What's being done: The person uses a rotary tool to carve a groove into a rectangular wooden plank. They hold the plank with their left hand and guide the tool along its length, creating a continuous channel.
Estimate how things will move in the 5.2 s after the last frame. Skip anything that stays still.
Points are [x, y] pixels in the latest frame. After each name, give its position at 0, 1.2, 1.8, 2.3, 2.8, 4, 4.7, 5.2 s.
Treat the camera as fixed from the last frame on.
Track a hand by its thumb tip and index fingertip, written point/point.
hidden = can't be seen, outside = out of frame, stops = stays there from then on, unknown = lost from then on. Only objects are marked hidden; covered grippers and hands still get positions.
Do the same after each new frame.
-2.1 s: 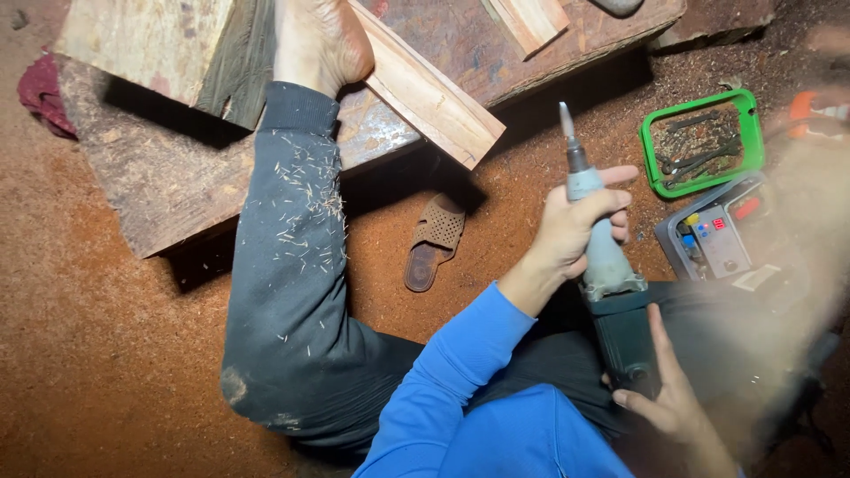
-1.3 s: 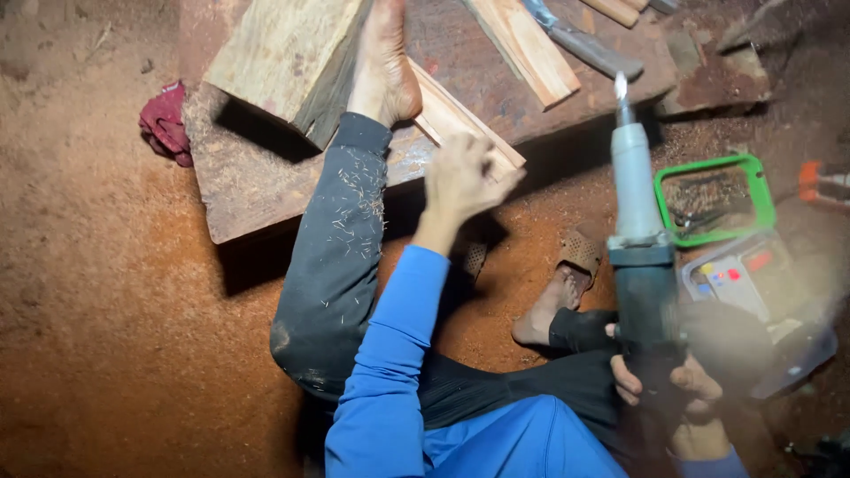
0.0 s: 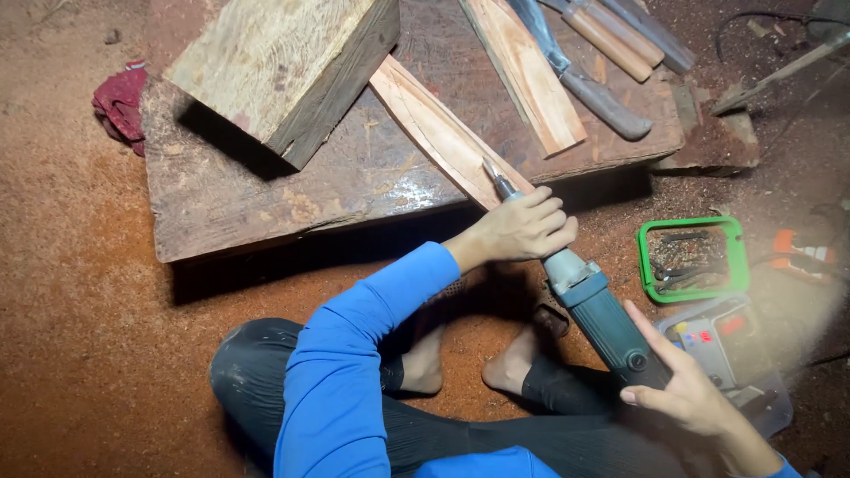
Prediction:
teal and grey rotary tool: [582, 289] [582, 280] [583, 288] [588, 283] [592, 281] [594, 334] [635, 315] [663, 315]
pinkish wooden plank with marked outline: [449, 135] [449, 135] [449, 135] [449, 135] [449, 135] [449, 135] [462, 130] [466, 143]
left hand: [573, 218]/[569, 221] [558, 217]/[545, 231] [558, 214]/[549, 230] [557, 215]/[549, 229] [560, 216]/[549, 229] [600, 266]/[584, 281] [512, 195]/[519, 218] [503, 215]/[506, 237]
right hand: [623, 392]/[630, 304] [645, 378]/[635, 290] [631, 391]/[633, 305] [647, 387]/[640, 298] [661, 378]/[645, 290] [608, 395]/[619, 304] [661, 350]/[599, 312] [691, 359]/[618, 319]

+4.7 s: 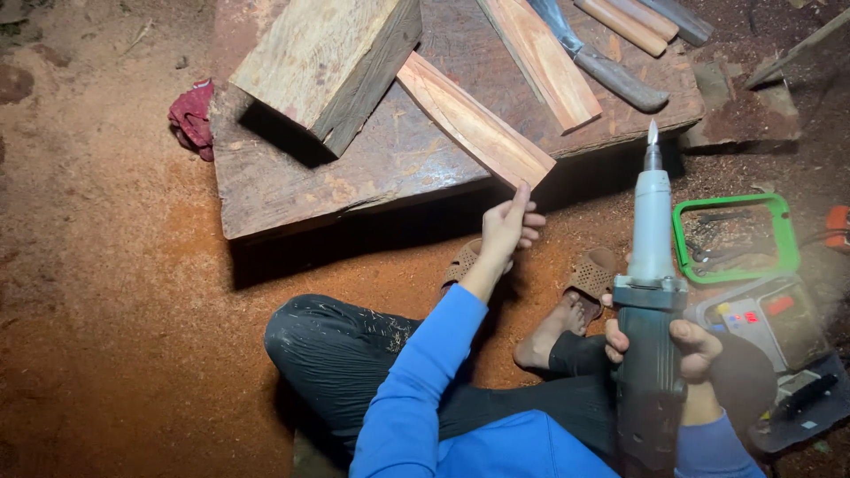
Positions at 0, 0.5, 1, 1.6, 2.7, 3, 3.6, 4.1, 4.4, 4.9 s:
teal and grey rotary tool: [649, 292] [675, 289] [661, 281] [662, 285] [630, 325] [642, 303] [671, 303] [658, 282] stops
pinkish wooden plank with marked outline: [473, 122] [474, 133] [457, 151] [466, 139] [489, 147] stops
left hand: [526, 183]/[537, 207] [519, 203]/[523, 226] [486, 215]/[480, 230] [490, 205]/[501, 217] [653, 278]/[666, 278] [646, 254]/[629, 260] [662, 243]/[667, 242] [626, 240]/[627, 242] [618, 241]/[620, 244] [624, 240]/[617, 246]
right hand: [676, 325]/[614, 292] [705, 331]/[630, 295] [684, 319]/[615, 290] [685, 319]/[636, 261] [631, 369]/[617, 330] [671, 393]/[674, 299] [705, 420]/[727, 327] [724, 376]/[713, 289] [730, 371]/[710, 284] [738, 369]/[713, 283]

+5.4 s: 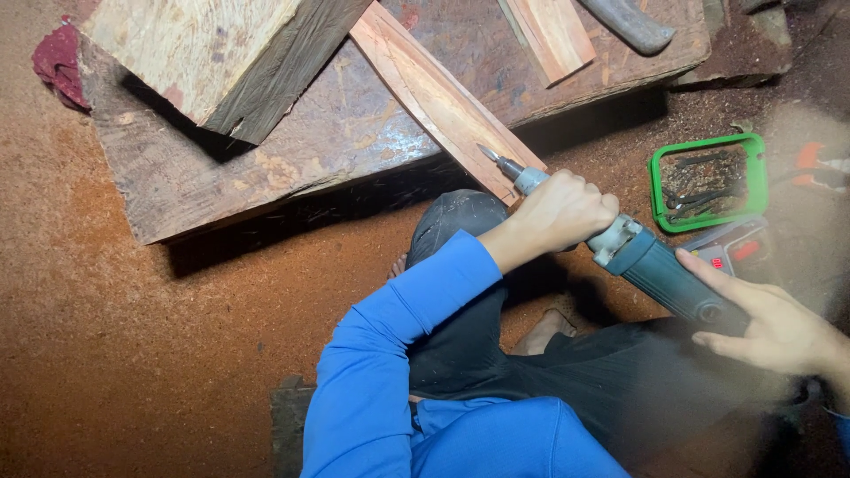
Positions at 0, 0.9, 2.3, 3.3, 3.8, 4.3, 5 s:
teal and grey rotary tool: [630, 251] [640, 261] [621, 249] [620, 250] [612, 242] stops
left hand: [595, 209]/[591, 214] [596, 220]/[595, 227] [596, 206]/[592, 209] [589, 210]/[590, 212] [584, 195]/[583, 202] stops
right hand: [702, 341]/[687, 252] [717, 346]/[696, 260] [679, 346]/[672, 255] [682, 342]/[670, 254] [670, 337]/[665, 246] [680, 336]/[664, 246] [685, 335]/[667, 247]

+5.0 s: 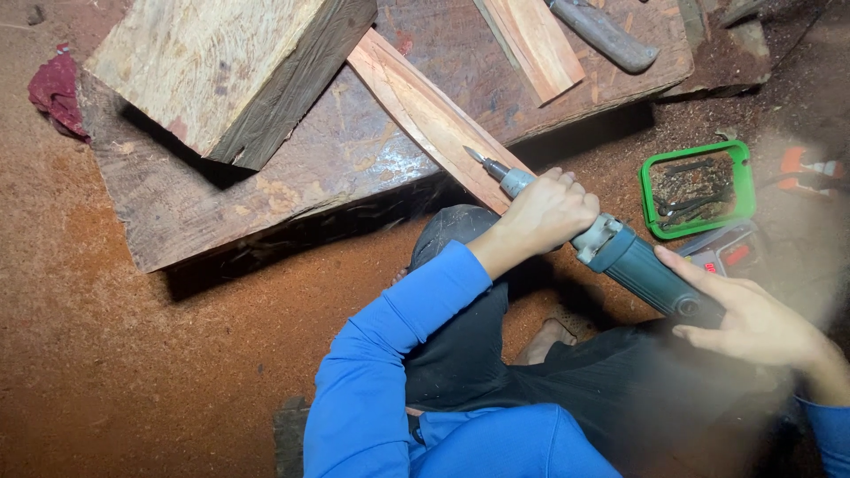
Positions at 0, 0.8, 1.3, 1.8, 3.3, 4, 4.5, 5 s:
teal and grey rotary tool: [611, 248] [618, 255] [607, 248] [607, 242] [601, 236] stops
left hand: [579, 205]/[575, 213] [588, 213]/[584, 219] [580, 209]/[575, 211] [581, 200]/[580, 200] [573, 195]/[571, 195] [558, 203]/[560, 206] [570, 195]/[569, 195] [565, 190]/[563, 199]
right hand: [683, 334]/[661, 249] [686, 344]/[669, 257] [683, 335]/[658, 248] [672, 334]/[658, 243] [668, 322]/[652, 235] [673, 325]/[648, 238] [660, 330]/[646, 238] [665, 324]/[648, 237]

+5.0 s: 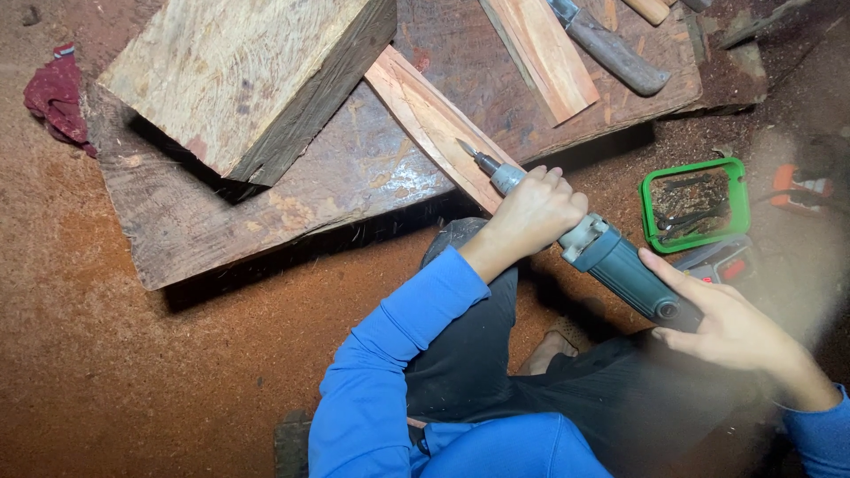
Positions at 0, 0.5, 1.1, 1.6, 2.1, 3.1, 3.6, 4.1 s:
left hand: [566, 202]/[564, 211] [560, 206]/[557, 215] [568, 200]/[573, 201] [565, 198]/[563, 204] [558, 205]/[558, 207] [543, 249]/[572, 213] [549, 243]/[576, 213] [565, 271]/[565, 231]
right hand: [663, 336]/[647, 250] [666, 336]/[642, 250] [662, 334]/[648, 244] [666, 331]/[647, 245] [668, 329]/[643, 245] [661, 364]/[658, 271] [636, 357]/[653, 262] [639, 361]/[646, 265]

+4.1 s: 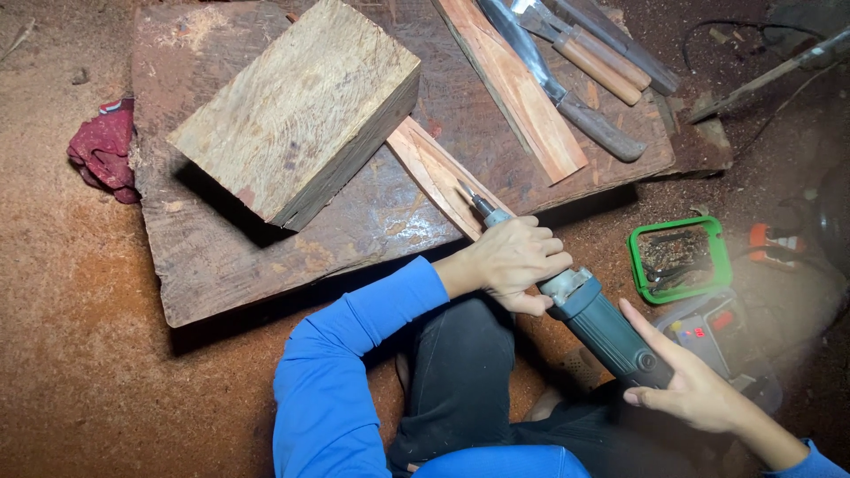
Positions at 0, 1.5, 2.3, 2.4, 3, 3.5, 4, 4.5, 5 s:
teal and grey rotary tool: [578, 296] [566, 284] [567, 285] [566, 287] [569, 286] [567, 290] [571, 288] [565, 293] [575, 291]
left hand: [550, 304]/[549, 268] [553, 245]/[543, 242] [553, 248]/[542, 245] [550, 249]/[540, 248] [557, 249]/[546, 246] [554, 253]/[540, 252] [558, 251]/[545, 249] [551, 255]/[538, 255] [562, 255]/[550, 250]
right hand: [624, 394]/[625, 303] [619, 383]/[611, 285] [621, 382]/[612, 286] [623, 382]/[610, 287] [627, 383]/[614, 288] [626, 385]/[612, 289] [626, 383]/[615, 288] [631, 385]/[609, 290] [631, 388]/[618, 292]

